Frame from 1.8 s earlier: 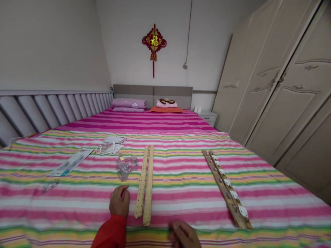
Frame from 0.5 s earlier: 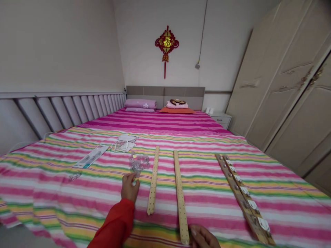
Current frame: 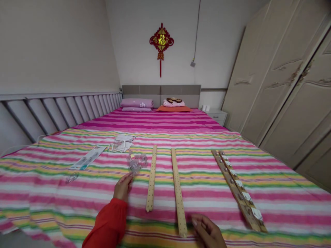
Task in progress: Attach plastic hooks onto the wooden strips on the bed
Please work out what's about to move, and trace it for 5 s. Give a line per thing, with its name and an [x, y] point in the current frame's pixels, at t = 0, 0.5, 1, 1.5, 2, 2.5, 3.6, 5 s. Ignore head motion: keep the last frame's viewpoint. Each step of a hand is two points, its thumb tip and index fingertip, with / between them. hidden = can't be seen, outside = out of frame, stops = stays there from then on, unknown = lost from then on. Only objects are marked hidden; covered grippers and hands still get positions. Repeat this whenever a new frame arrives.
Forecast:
clear adhesive hook: [133, 173] [171, 204] [178, 209] [182, 215] [182, 220] [182, 221] [182, 223] [182, 224]
left hand: [132, 174]/[132, 173] [169, 199]/[169, 200] [180, 208]/[176, 198] [183, 208]/[178, 207] [184, 212]/[178, 213] [182, 212]/[177, 213] [185, 211]/[178, 218] [132, 166]/[132, 164]
right hand: [194, 219]/[191, 218] [183, 207]/[181, 203] [185, 213]/[185, 217] [187, 215]/[189, 223] [188, 220]/[191, 228] [187, 220]/[192, 230] [183, 225]/[185, 225] [191, 205]/[188, 209]

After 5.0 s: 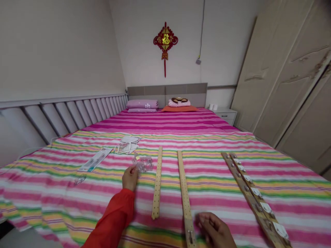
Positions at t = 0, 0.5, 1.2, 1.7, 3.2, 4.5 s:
clear adhesive hook: [136, 166] [138, 168] [139, 169] [143, 181] [191, 211] [188, 210]
left hand: [137, 168]/[137, 167] [139, 171]/[140, 171] [142, 172]/[142, 171] [142, 186]/[142, 184] [188, 203]/[186, 204] [188, 203]/[182, 199]
right hand: [200, 216]/[198, 218] [192, 211]/[190, 214] [187, 214]/[186, 217] [182, 212]/[181, 217] [198, 212]/[197, 204] [191, 209]/[193, 210]

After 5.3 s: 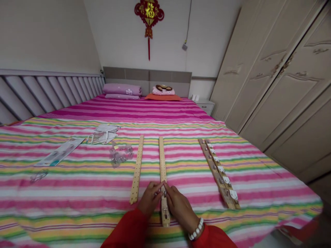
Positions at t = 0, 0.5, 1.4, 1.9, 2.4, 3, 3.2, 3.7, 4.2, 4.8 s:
clear adhesive hook: hidden hidden [116, 158] [133, 174] [160, 193] [165, 179] stops
left hand: [163, 192]/[166, 184] [164, 192]/[163, 183] [117, 161]/[117, 160] [129, 178]/[126, 177] [158, 190]/[155, 187] [164, 176]/[162, 175] [163, 175]/[161, 175] [161, 174]/[161, 175] [161, 175]/[159, 174] [162, 177]/[166, 172]
right hand: [168, 194]/[163, 183] [169, 195]/[165, 185] [177, 192]/[174, 192] [168, 191]/[166, 194] [166, 192]/[165, 191] [169, 178]/[169, 179] [168, 177]/[168, 179] [166, 177]/[167, 179] [166, 177]/[167, 176] [166, 178]/[160, 172]

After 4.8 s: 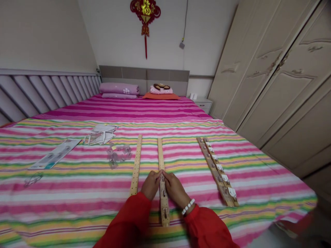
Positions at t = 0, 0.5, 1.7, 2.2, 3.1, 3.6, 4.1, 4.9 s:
clear adhesive hook: hidden hidden [121, 150] [135, 158] [162, 165] stops
left hand: [161, 176]/[165, 172] [161, 178]/[165, 175] [121, 148]/[121, 148] [132, 157]/[132, 155] [161, 159]/[158, 159] [160, 159]/[158, 160] [160, 161]/[158, 161] [160, 162]/[157, 161]
right hand: [165, 177]/[159, 172] [165, 180]/[160, 173] [169, 174]/[169, 170] [171, 173]/[169, 170] [165, 166]/[166, 168] [164, 165]/[167, 169] [165, 165]/[167, 169] [163, 166]/[159, 161]

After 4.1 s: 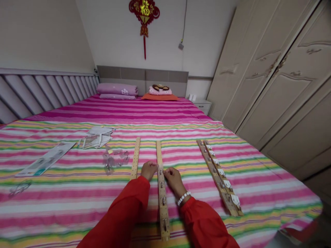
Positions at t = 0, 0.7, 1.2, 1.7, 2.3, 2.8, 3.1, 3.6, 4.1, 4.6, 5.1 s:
clear adhesive hook: hidden hidden hidden hidden [116, 161] [120, 163] [136, 165] [159, 168] [160, 161] stops
left hand: [158, 166]/[157, 166] [159, 166]/[156, 166] [160, 166]/[155, 165] [160, 169]/[158, 168] [119, 168]/[123, 165] [120, 168]/[121, 169] [135, 172]/[137, 173] [157, 176]/[161, 172] [160, 158]/[158, 158] [159, 158]/[157, 158] [157, 159]/[157, 159]
right hand: [164, 170]/[166, 175] [162, 172]/[158, 166] [162, 172]/[158, 165] [164, 172]/[163, 165] [165, 172]/[163, 170] [165, 172]/[164, 170] [167, 170]/[166, 171] [160, 170]/[160, 173] [164, 159]/[164, 162] [162, 159]/[162, 160] [162, 159]/[161, 160]

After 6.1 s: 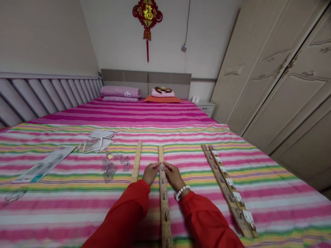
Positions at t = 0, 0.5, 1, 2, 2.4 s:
left hand: [162, 168]/[162, 163] [164, 170]/[163, 164] [162, 170]/[161, 164] [138, 171]/[139, 171] [128, 169]/[124, 166]
right hand: [163, 167]/[161, 162] [161, 169]/[159, 164] [164, 170]/[163, 164] [164, 180]/[162, 183] [166, 180]/[164, 180]

